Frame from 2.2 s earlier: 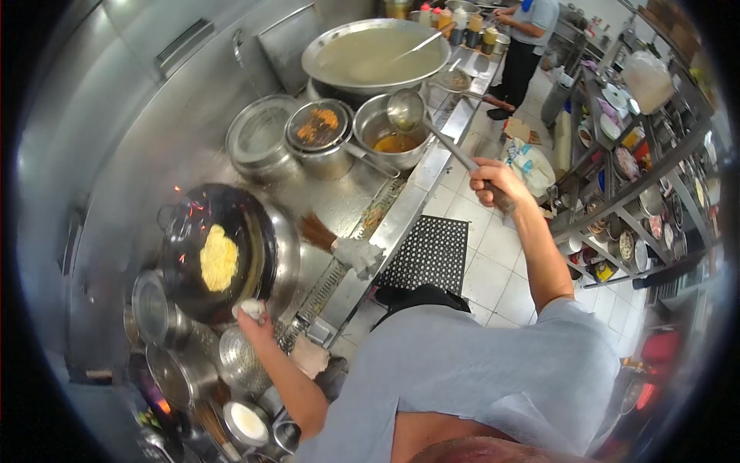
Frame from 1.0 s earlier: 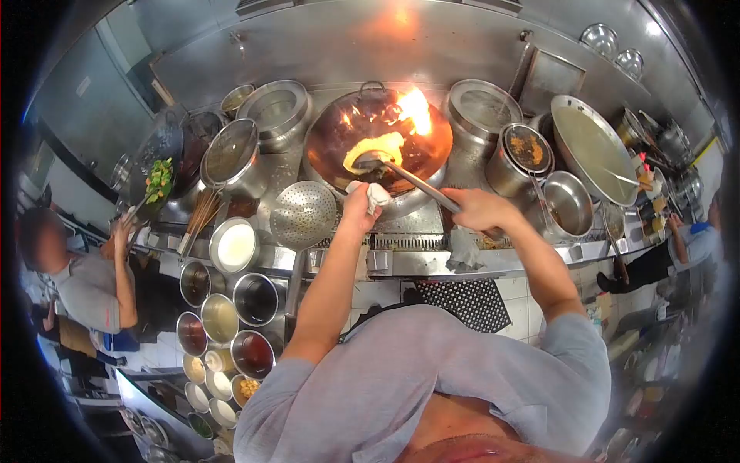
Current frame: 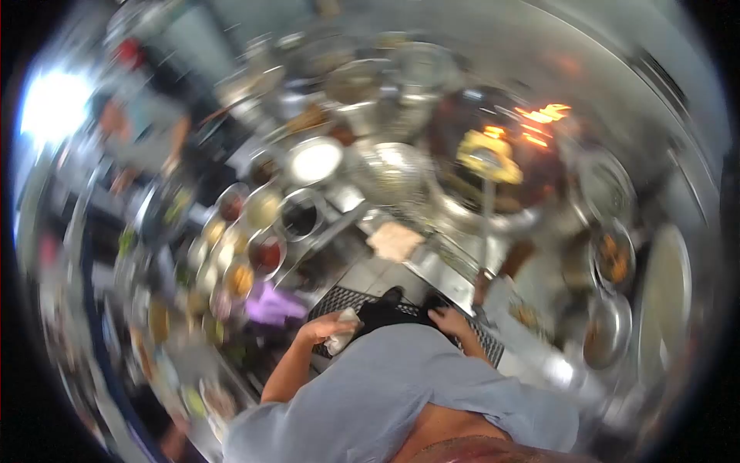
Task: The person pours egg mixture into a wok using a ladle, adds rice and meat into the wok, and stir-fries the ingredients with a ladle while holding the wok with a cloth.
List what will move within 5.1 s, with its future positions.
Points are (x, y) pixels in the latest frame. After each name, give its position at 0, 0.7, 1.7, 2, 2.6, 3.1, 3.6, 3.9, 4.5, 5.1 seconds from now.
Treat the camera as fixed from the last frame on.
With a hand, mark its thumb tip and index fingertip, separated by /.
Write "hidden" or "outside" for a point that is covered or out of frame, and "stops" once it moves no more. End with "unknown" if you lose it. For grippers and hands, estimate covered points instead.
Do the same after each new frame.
white folded cloth: (342, 330) (335, 398) (255, 432) (261, 426) (257, 431) (262, 431) (310, 414) (361, 264) (443, 135) (305, 312)
steel bowl for rice: hidden (225, 438) (227, 438) (230, 436) (233, 435) (236, 431) (290, 368) (374, 191) (454, 79) (284, 245)
steel bowl for rice and meat: hidden (217, 401) (216, 405) (217, 407) (218, 405) (228, 397) (335, 346) (545, 204) (548, 104) (324, 308)
left hand: (356, 325)/(358, 324) (341, 401)/(337, 392) (243, 441)/(247, 435) (247, 436)/(253, 431) (245, 438)/(246, 433) (250, 437)/(251, 432) (298, 402)/(298, 391) (360, 231)/(357, 220) (447, 109)/(435, 91) (285, 291)/(286, 280)
right hand: (429, 316)/(440, 307) (393, 323)/(402, 320) (226, 397)/(234, 397) (227, 391)/(233, 391) (219, 391)/(223, 390) (241, 388)/(242, 386) (371, 338)/(368, 337) (555, 214)/(548, 213) (543, 127)/(551, 105) (372, 232)/(365, 203)

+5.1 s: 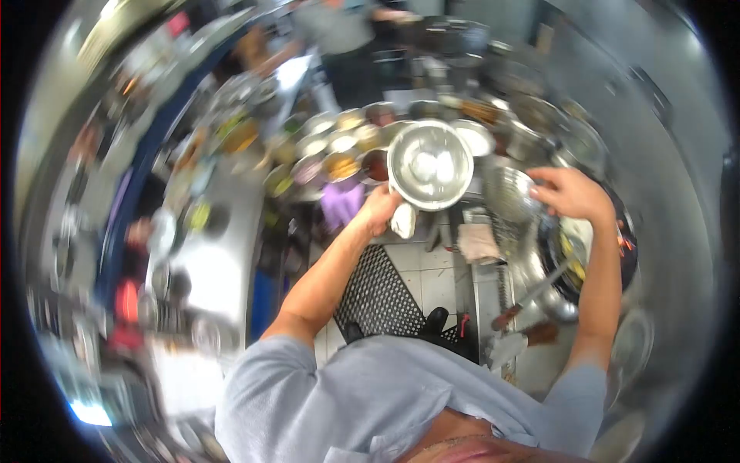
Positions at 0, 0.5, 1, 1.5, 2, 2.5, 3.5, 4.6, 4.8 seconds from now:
black wok: (587, 245) (587, 245) (587, 245) (587, 245) (587, 245) (587, 245) (595, 229) (576, 227) (587, 219)
long metal ladle: (541, 287) (541, 287) (541, 287) (541, 287) (607, 287) (625, 198) (620, 241) (644, 222) (645, 214)
white folded cloth: (404, 220) (246, 304) (271, 317) (331, 283) (412, 235) (449, 209) (549, 237) (517, 231) (550, 224)
steel bowl for rice: (430, 164) (229, 274) (188, 279) (188, 279) hidden hidden hidden hidden hidden
steel bowl for rice and meat: (512, 193) (222, 296) (176, 290) hidden hidden hidden hidden hidden hidden
left hand: (409, 191)/(411, 187) (230, 298)/(237, 296) (267, 310)/(278, 302) (323, 272)/(343, 275) (413, 223)/(422, 239) (456, 197)/(459, 216) (558, 232)/(558, 234) (525, 227)/(530, 228) (558, 220)/(560, 221)
right hand: (534, 194)/(534, 178) (269, 274)/(270, 263) (364, 327)/(371, 334) (468, 312)/(489, 309) (636, 346)/(639, 336) (661, 146)/(661, 145) (675, 230)/(676, 230) (696, 176)/(698, 177) (702, 146)/(704, 150)

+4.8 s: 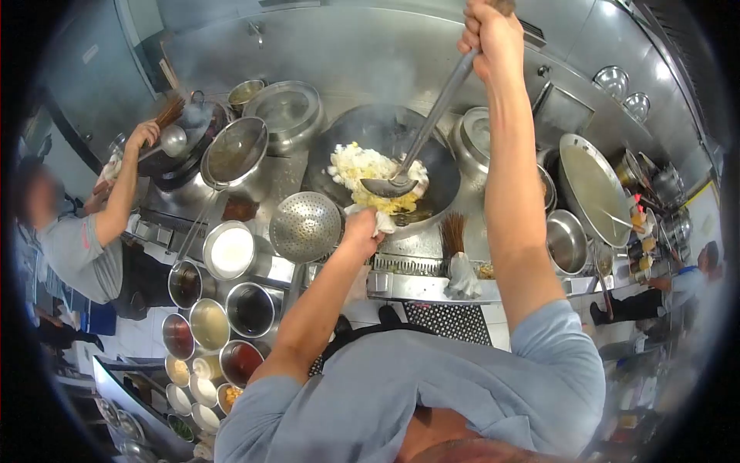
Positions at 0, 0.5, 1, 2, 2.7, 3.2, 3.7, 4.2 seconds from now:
long metal ladle: (437, 112) (452, 98) (415, 151) (440, 122) (414, 222) stops
white folded cloth: (377, 220) (367, 210) (376, 219) (375, 224) (355, 218) (336, 224) (336, 249) (339, 248)
left hand: (376, 209)/(379, 206) (366, 206)/(362, 203) (373, 207)/(375, 206) (374, 212)/(376, 214) (362, 211)/(365, 214) (355, 231)/(335, 214) (351, 250)/(331, 237) (353, 253)/(337, 241)
right hand: (469, 7)/(472, 7) (498, 15)/(499, 13) (452, 111)/(451, 109) (472, 29)/(475, 30) (411, 321)/(413, 311) (416, 320)/(417, 319) (415, 318)/(416, 316) (417, 316)/(417, 313)

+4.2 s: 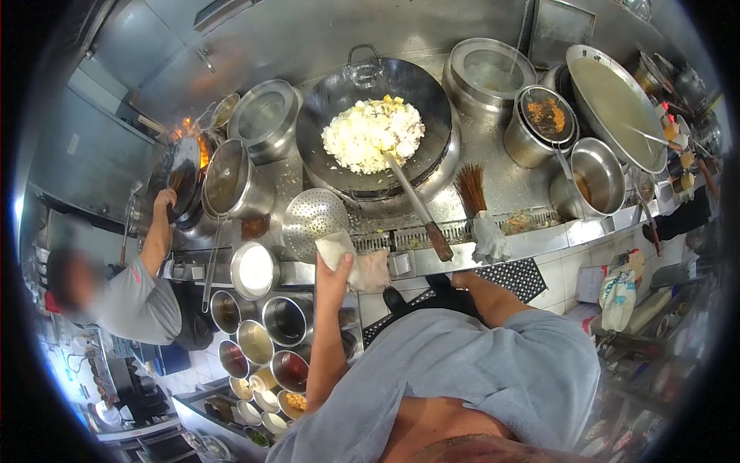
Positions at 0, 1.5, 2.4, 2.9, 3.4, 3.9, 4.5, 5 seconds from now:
white folded cloth: (336, 252) (332, 257) (332, 254) (342, 255) (362, 274) (359, 279) (348, 262) (351, 261)
left hand: (349, 255)/(335, 243) (342, 257)/(329, 246) (342, 256)/(330, 245) (349, 261)/(341, 250) (367, 271)/(353, 264) (364, 270)/(353, 265) (346, 258)/(346, 251) (330, 252)/(357, 245)
right hand: (453, 283)/(454, 279) (450, 281)/(451, 273) (449, 284)/(451, 278) (518, 129)/(517, 128) (514, 30)/(511, 31) (498, 43)/(498, 45) (482, 125)/(480, 122) (497, 308)/(501, 294)

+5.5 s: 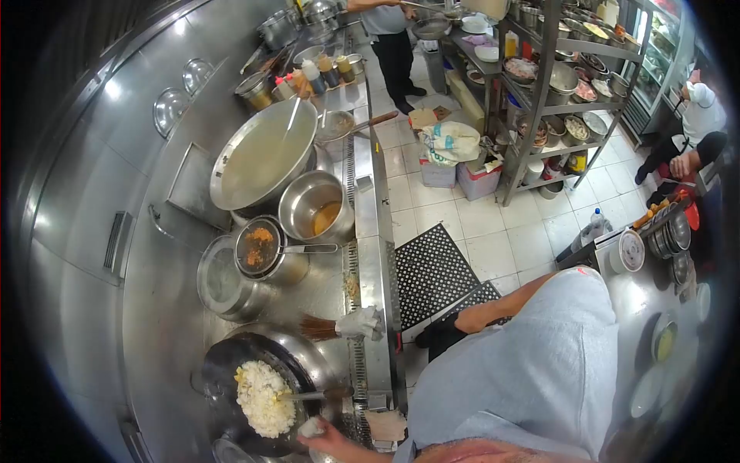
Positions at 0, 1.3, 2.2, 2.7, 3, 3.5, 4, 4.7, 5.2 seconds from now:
black wok: (257, 394) (269, 414) (264, 411) (256, 404) stops
long metal ladle: (312, 396) (217, 413) (240, 412) (199, 392) (234, 404) (221, 390) (215, 405) (218, 433) (246, 425)
white folded cloth: (310, 428) (325, 434) (314, 430) (306, 431) stops
left hand: (298, 435)/(302, 426) (326, 433)/(320, 429) (307, 431)/(307, 429) (300, 431)/(298, 431) stops
right hand: (469, 334)/(468, 330) (153, 424)/(150, 421) (187, 427)/(186, 426) (151, 385)/(150, 386) (194, 401)/(197, 401) (173, 411)/(177, 411) (171, 416)/(170, 417) (190, 451)/(191, 451) (206, 447)/(207, 448)

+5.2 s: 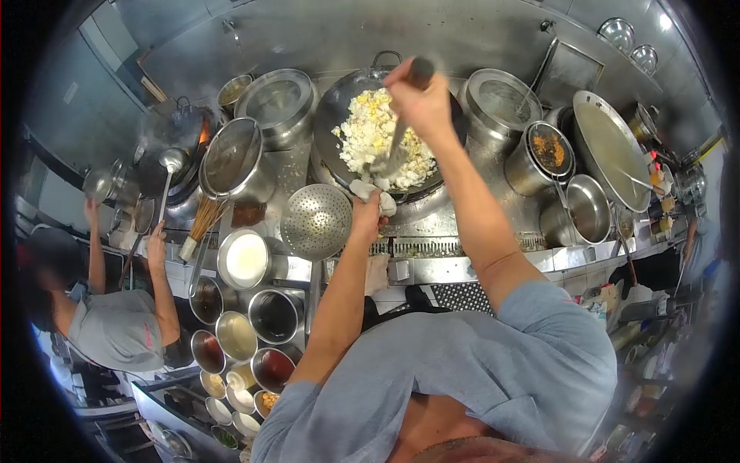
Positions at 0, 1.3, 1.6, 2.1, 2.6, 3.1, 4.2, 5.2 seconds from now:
black wok: (388, 134) (384, 154) (384, 161) (389, 160) (384, 143) (383, 131) (386, 129) (389, 160)
long metal ladle: (398, 133) (409, 130) (429, 114) (444, 123) (454, 66) (408, 96) (400, 98) (426, 97)
white folded cloth: (377, 197) (376, 213) (388, 223) (384, 224) (369, 203) (371, 196) (373, 195) (384, 233)
left hand: (377, 186)/(373, 188) (376, 218)/(374, 211) (383, 218)/(387, 217) (382, 209)/(387, 211) (371, 199)/(373, 199) (371, 188)/(368, 187) (373, 189)/(371, 189) (381, 229)/(378, 222)
right hand: (391, 81)/(387, 82) (432, 45)/(434, 47) (451, 25)/(454, 23) (467, 6)/(468, 3) outside (438, 55)/(438, 55) (415, 42)/(416, 41) (458, 11)/(460, 12)

